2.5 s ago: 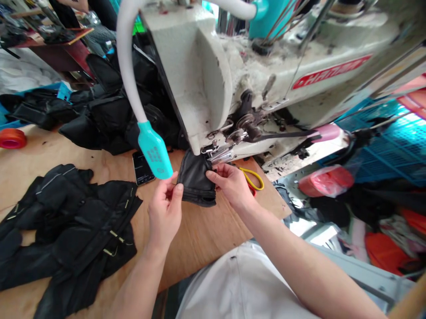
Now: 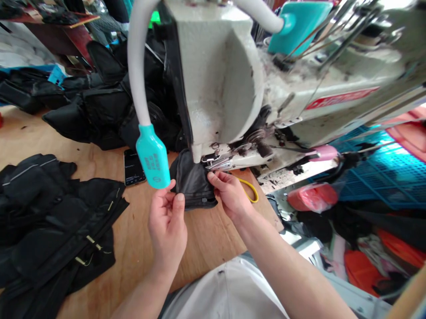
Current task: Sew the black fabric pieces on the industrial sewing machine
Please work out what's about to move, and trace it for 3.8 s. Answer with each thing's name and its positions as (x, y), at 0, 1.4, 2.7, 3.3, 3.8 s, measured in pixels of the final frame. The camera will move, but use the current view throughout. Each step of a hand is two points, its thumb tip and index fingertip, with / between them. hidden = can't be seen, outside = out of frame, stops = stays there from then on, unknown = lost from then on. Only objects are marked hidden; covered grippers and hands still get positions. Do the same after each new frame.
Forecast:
black fabric pouch piece: (194, 182) (179, 157) (171, 187) hidden hidden
scissors with red and yellow handles: (246, 188) (246, 188) (222, 208) (230, 215) hidden
left hand: (182, 193)/(174, 183) (166, 156)/(155, 146) (153, 182)/(149, 176) (168, 210)/(167, 193) (84, 235)/(81, 223)
right hand: (206, 173)/(214, 185) (206, 190)/(206, 198) (213, 208)/(222, 211) (227, 221)/(234, 220) unknown

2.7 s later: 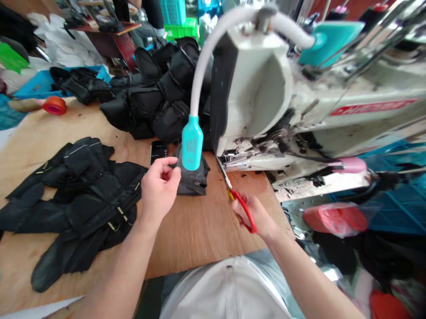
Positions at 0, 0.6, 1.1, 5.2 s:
scissors with red and yellow handles: (236, 199) (242, 212) hidden (253, 188)
black fabric piece with zipper and strap: (90, 211) (90, 211) (90, 215) (72, 247)
left hand: (179, 168)/(176, 164) (187, 195)/(187, 181) (117, 206)/(115, 196) outside/(22, 236)
right hand: (228, 200)/(235, 207) (237, 219)/(244, 220) unknown

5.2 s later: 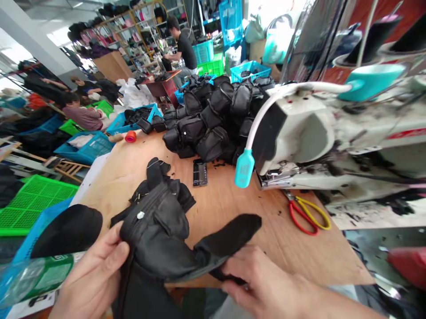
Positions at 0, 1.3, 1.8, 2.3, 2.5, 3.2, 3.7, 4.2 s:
black fabric piece with zipper and strap: (163, 239) (256, 238) (259, 247) (257, 244) (265, 235) (256, 258) (257, 245) (258, 239)
left hand: (132, 242)/(138, 226) (253, 224)/(252, 230) (259, 229)/(266, 242) (256, 228)/(253, 226) (255, 239)/(252, 235) (252, 231)/(252, 233) (248, 216)/(248, 220) (254, 210)/(253, 214)
right hand: (228, 286)/(222, 290) (256, 245)/(260, 247) (265, 239)/(261, 238) (270, 236)/(271, 242) (274, 226)/(274, 232) (267, 243)/(263, 238) (278, 236)/(272, 231) (261, 217)/(259, 224)

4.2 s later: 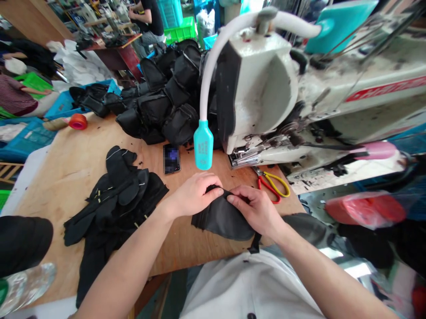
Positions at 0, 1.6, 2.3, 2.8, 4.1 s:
black fabric piece with zipper and strap: (225, 218) (231, 175) (234, 183) (241, 189) (236, 182)
right hand: (228, 197)/(227, 203) (234, 166)/(237, 170) (237, 190)/(239, 183) (242, 182)/(241, 182) (235, 169)/(236, 171)

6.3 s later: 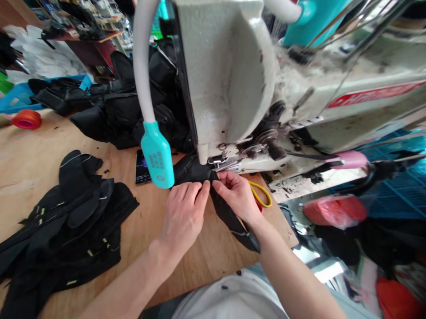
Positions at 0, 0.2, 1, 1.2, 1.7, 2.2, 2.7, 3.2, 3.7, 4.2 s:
black fabric piece with zipper and strap: (212, 184) (215, 186) (213, 196) (215, 195) (214, 191) (215, 191) (214, 191) (211, 188) (207, 185) (207, 188)
left hand: (200, 195)/(208, 183) (204, 191)/(212, 183) (211, 193)/(219, 186) (211, 188)/(218, 180) (203, 192)/(215, 187) (207, 191)/(219, 188) (208, 185)/(217, 182) (205, 176)/(213, 173) (200, 172)/(209, 170) (201, 172)/(210, 172)
right hand: (211, 184)/(213, 183) (212, 185)/(214, 185) (212, 193)/(216, 193) (213, 189)/(216, 189) (220, 200)/(217, 197) (219, 200)/(213, 195) (216, 195)/(214, 191) (212, 183)/(212, 183) (210, 176)/(214, 183) (210, 177)/(214, 182)

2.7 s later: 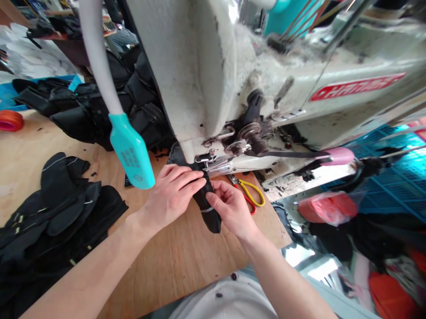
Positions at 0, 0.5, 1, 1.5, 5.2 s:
black fabric piece with zipper and strap: (204, 191) (200, 188) (197, 186) (196, 188) hidden
left hand: (197, 185)/(206, 182) (194, 176)/(202, 173) (189, 172)/(199, 169) (190, 172)/(199, 171) unknown
right hand: (205, 195)/(204, 191) (201, 183)/(202, 183) (199, 176)/(204, 183) (199, 177)/(204, 182) unknown

